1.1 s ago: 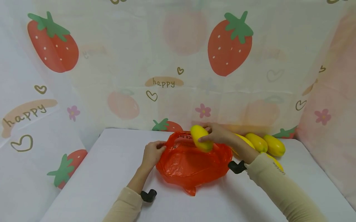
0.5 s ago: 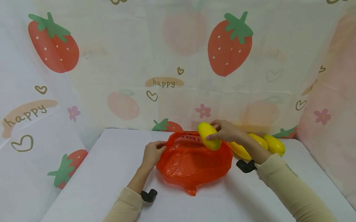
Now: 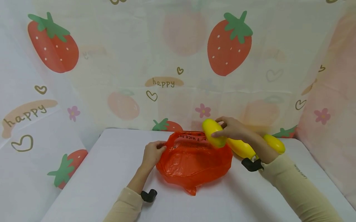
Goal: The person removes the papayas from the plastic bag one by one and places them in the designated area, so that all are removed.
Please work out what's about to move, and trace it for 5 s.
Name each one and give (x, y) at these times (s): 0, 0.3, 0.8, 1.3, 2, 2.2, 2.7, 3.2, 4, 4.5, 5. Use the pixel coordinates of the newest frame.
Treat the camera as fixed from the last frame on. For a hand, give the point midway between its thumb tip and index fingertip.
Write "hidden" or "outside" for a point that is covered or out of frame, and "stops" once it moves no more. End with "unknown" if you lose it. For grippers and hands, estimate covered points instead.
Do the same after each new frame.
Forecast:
yellow papaya: (214, 133) (219, 131) (227, 128) (237, 127) (251, 128) (256, 130) (266, 134) (276, 142) (286, 153) (288, 160) (287, 165)
right hand: (209, 128) (212, 126) (220, 123) (230, 123) (244, 124) (248, 125) (259, 129) (267, 135) (277, 146) (278, 152) (276, 157)

